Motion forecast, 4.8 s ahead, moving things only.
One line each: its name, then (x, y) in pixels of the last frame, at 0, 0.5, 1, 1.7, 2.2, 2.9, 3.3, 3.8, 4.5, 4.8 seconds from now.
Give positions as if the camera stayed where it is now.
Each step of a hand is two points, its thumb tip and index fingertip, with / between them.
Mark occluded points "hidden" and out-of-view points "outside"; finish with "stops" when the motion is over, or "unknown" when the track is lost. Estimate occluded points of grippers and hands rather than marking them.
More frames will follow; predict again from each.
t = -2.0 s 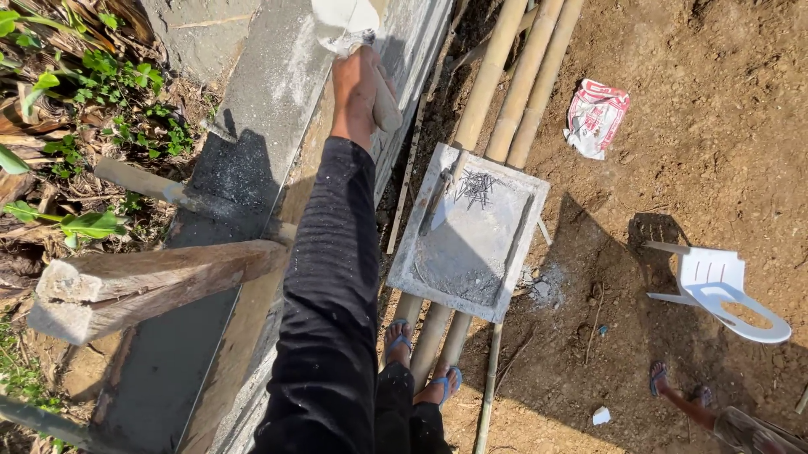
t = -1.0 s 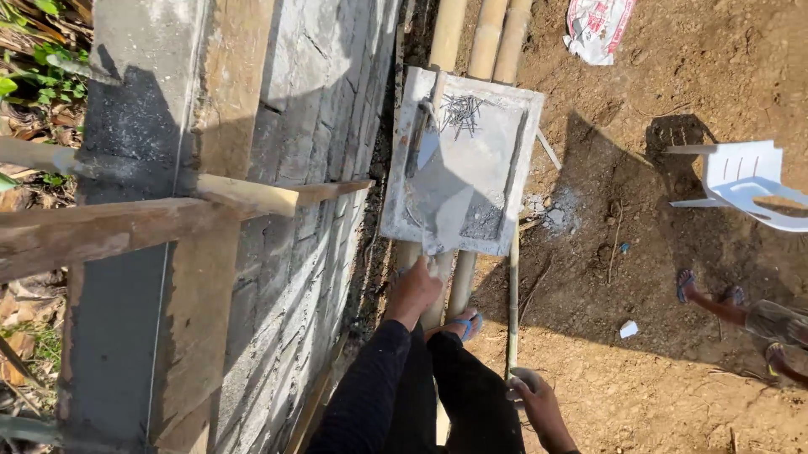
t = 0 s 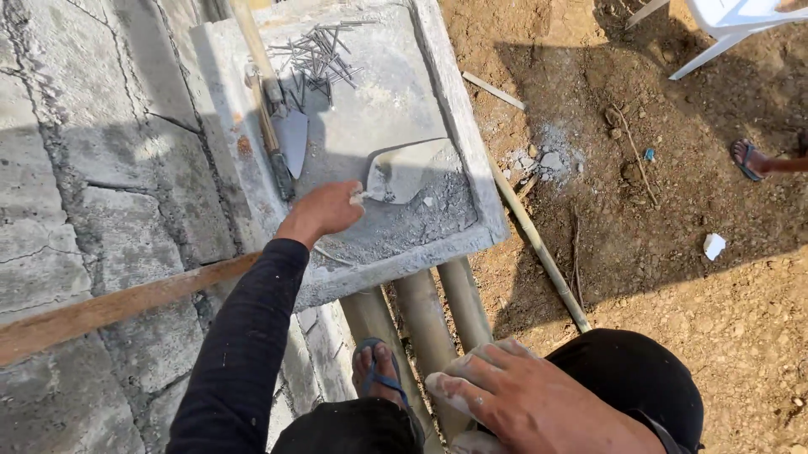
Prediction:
large trowel with wooden handle: (401, 174) (326, 196) (376, 215) (397, 157) (401, 215) (384, 112) (397, 159) (294, 177) (205, 228) (229, 253)
small curved pale stick: (332, 256) (332, 256) (332, 256) (332, 256) (332, 256) (332, 256) (332, 256) (332, 256) (327, 248) (336, 240)
left hand: (356, 211)/(356, 190) (281, 251)/(283, 225) (335, 267)/(335, 241) (351, 215)/(356, 193) (356, 266)/(361, 250) (367, 185)/(366, 164) (346, 221)/(356, 198) (280, 267)/(267, 237) (260, 296)/(233, 276) (255, 333)/(230, 320)
right hand: (475, 431)/(444, 379) outside/(456, 401) outside/(433, 435) outside outside outside/(414, 453) outside outside (337, 256)/(343, 246) (364, 243)/(364, 240)

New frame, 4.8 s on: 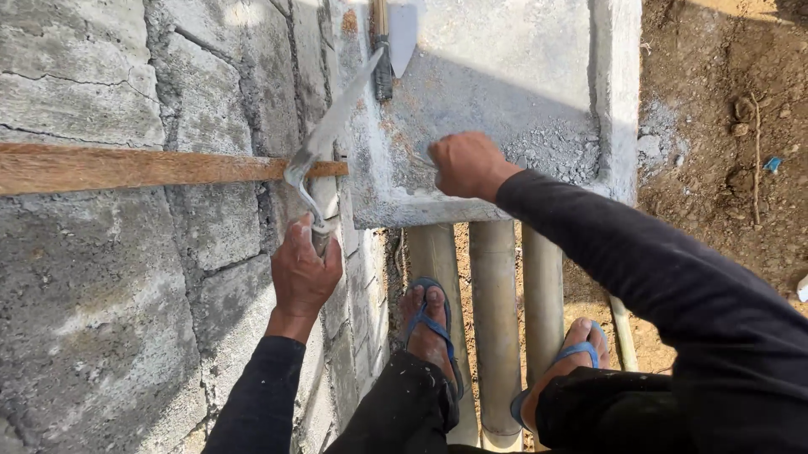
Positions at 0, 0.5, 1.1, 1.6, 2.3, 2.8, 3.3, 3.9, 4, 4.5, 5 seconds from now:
large trowel with wooden handle: (322, 136) (367, 191) (361, 194) (389, 197) (485, 224) (509, 207) (502, 192) (509, 174) (514, 164) (592, 182) (572, 125)
small curved pale stick: (425, 160) (781, 105) hidden hidden hidden hidden hidden hidden hidden hidden hidden
left hand: (329, 234)/(306, 212) (378, 284)/(359, 267) (385, 302)/(363, 282) (390, 302)/(368, 283) (454, 300)/(444, 281) (453, 260)/(449, 252) (444, 236)/(442, 227) (449, 223)/(454, 194) (446, 224)/(445, 199) (498, 214)/(508, 198) (498, 177)/(498, 164)
right hand: (455, 171)/(455, 167) (744, 176)/(751, 145) (613, 181)/(619, 166) (610, 185)/(618, 168) (636, 185)/(614, 151) (702, 146)/(694, 119) (719, 142)/(714, 115) (721, 139)/(712, 110) (722, 140)/(712, 112) (728, 129)/(701, 104) (733, 129)/(702, 106)

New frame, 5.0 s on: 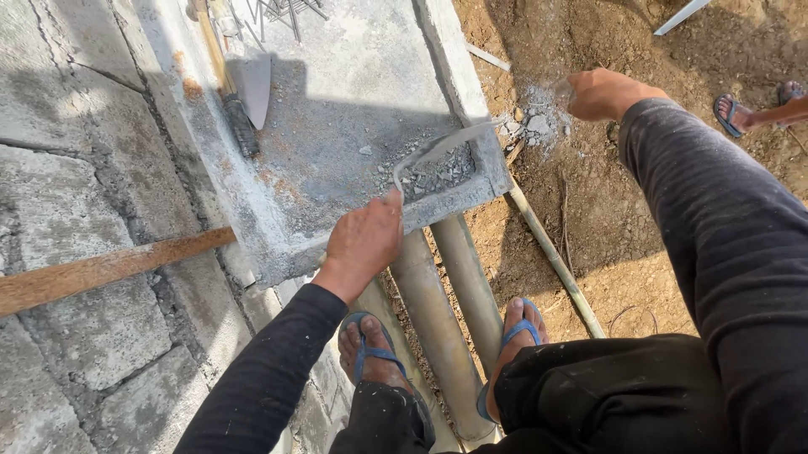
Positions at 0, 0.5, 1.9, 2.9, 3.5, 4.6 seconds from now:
large trowel with wooden handle: (438, 148) (367, 121) (415, 67) outside (396, 2) (393, 27)
left hand: (390, 213)/(387, 201) (411, 186)/(409, 172) (461, 125)/(443, 113) (436, 19)/(418, 13) (446, 42)/(425, 41) (428, 75)/(408, 72)
right hand: (583, 108)/(554, 94) (540, 130)/(525, 109) (512, 155)/(495, 131) (497, 159)/(497, 124) (498, 155)/(506, 124) (499, 154)/(510, 117)

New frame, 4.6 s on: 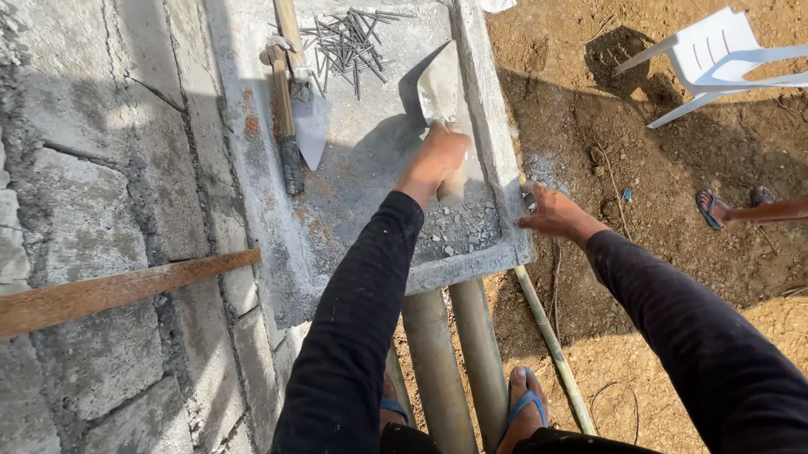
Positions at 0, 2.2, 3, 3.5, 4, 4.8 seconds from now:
large trowel with wooden handle: (439, 91) (338, 232) hidden hidden (257, 203) (246, 201)
left hand: (467, 141)/(444, 131) (314, 346)/(298, 303) unknown
right hand: (518, 221)/(531, 186) (563, 210)/(556, 187) (583, 331)/(593, 312) (518, 449)/(524, 433) (553, 175)/(545, 167) (587, 180)/(592, 162)

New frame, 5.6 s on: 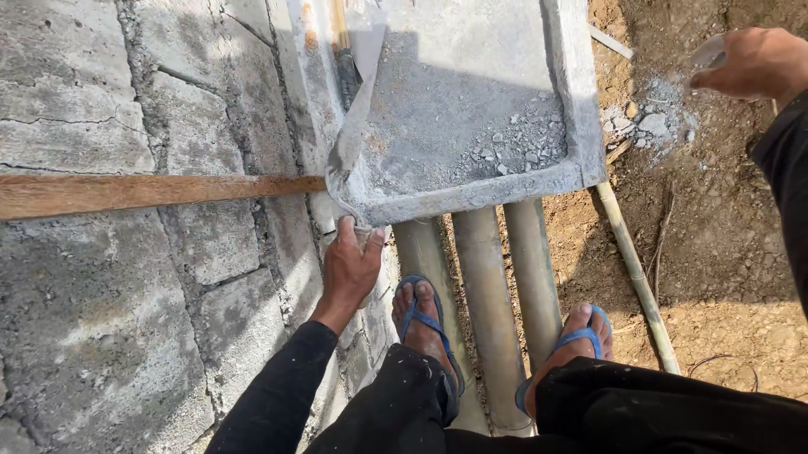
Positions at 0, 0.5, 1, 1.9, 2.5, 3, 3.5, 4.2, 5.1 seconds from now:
large trowel with wooden handle: (351, 126) (441, 67) (486, 91) stops
claw hammer: (341, 40) (341, 40) (342, 24) (347, 188) (347, 224) (339, 204) (326, 184) (358, 242) (362, 247)
left hand: (383, 231)/(361, 227) (467, 155)/(440, 132) (372, 71)/(343, 34) (354, 214)/(344, 221) (370, 253)/(358, 254) (360, 236)/(345, 241) (348, 219)/(330, 221) (369, 280)/(352, 279) (380, 283)/(366, 277)
right hand: (690, 86)/(697, 64) (684, 91)/(693, 69) (665, 101)/(666, 86) (600, 114)/(607, 90) (573, 139)/(602, 109) stops

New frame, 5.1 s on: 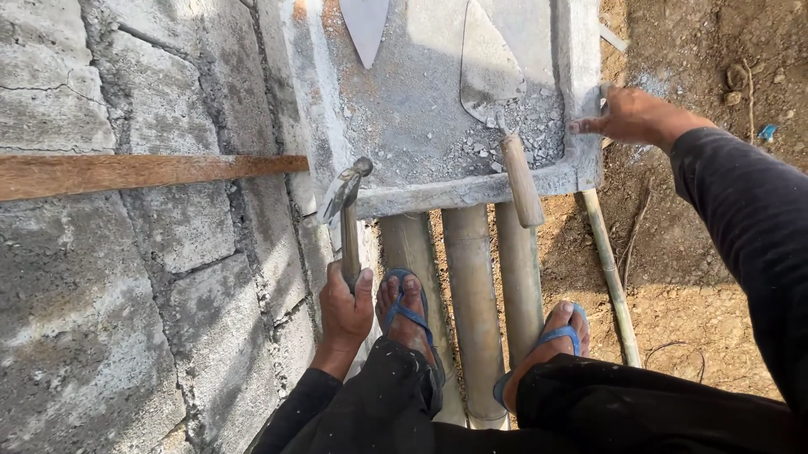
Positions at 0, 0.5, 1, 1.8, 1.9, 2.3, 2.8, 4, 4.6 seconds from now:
large trowel with wooden handle: (490, 73) (490, 73) (489, 82) (486, 124) (489, 122) (482, 98) (490, 65) (522, 120) (523, 72)
claw hammer: (348, 230) (382, 235) (365, 225) (428, 159) (430, 168) (423, 143) (402, 140) (438, 177) (326, 179)
left hand: (368, 269)/(354, 262) (380, 275)/(365, 263) (373, 273)/(361, 269) (407, 193)/(391, 185) (411, 197)/(395, 184) (415, 190)/(399, 178) (399, 192)/(385, 186) (443, 227)/(432, 224) (339, 227)/(320, 219)
right hand: (577, 129)/(600, 106) (581, 130)/(601, 108) (510, 185)/(530, 174) (583, 182)/(584, 152) (586, 181)/(588, 155) (580, 169)/(588, 133) (598, 132)/(623, 111) (633, 114)/(662, 109) (611, 145)/(640, 112)

